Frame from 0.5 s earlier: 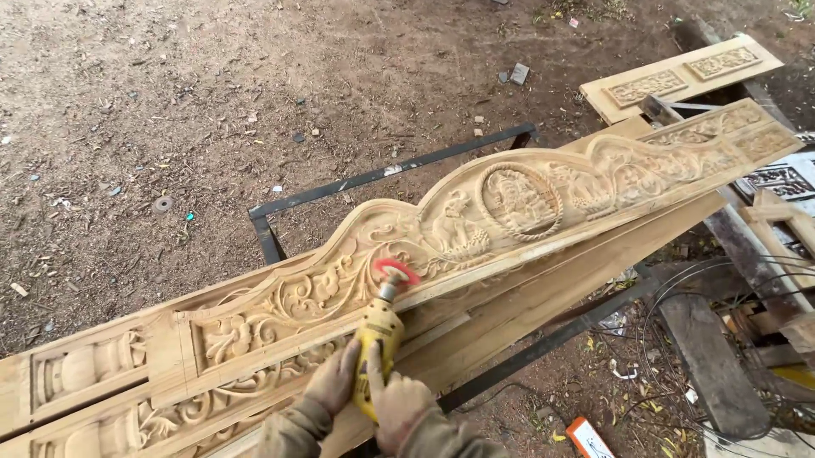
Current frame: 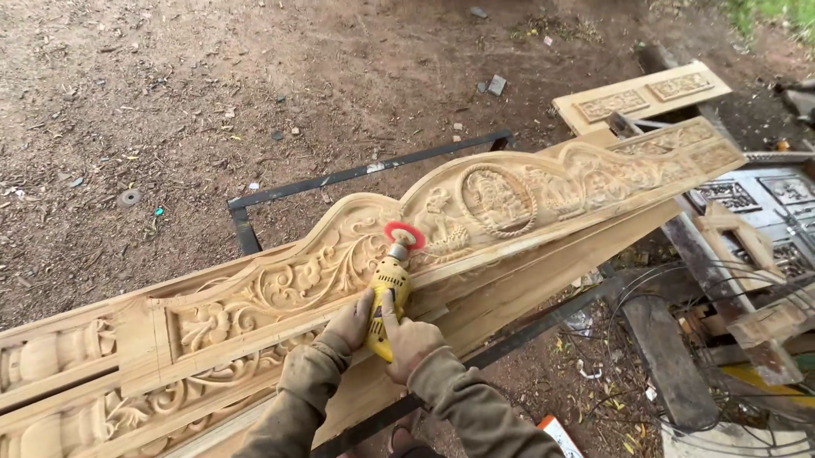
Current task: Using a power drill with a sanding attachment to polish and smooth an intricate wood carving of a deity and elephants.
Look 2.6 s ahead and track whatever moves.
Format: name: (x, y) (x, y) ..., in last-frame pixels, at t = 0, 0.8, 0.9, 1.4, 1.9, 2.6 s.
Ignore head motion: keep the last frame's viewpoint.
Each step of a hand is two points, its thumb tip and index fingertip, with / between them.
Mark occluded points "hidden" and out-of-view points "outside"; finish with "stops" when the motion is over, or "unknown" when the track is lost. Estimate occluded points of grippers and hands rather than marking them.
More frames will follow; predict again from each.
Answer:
yellow power drill with red sanding wheel: (390, 288) (413, 297) (425, 300) (389, 345) (385, 354) (476, 233)
left hand: (368, 295)/(370, 301) (392, 295)/(392, 316) (403, 300)/(401, 323) (379, 401)/(377, 369) (397, 408)/(356, 344) (470, 232)/(470, 209)
right hand: (389, 361)/(393, 289) (403, 374)/(415, 299) (415, 375)/(429, 303) (414, 427)/(394, 360) (432, 409)/(400, 332) (498, 249)/(474, 249)

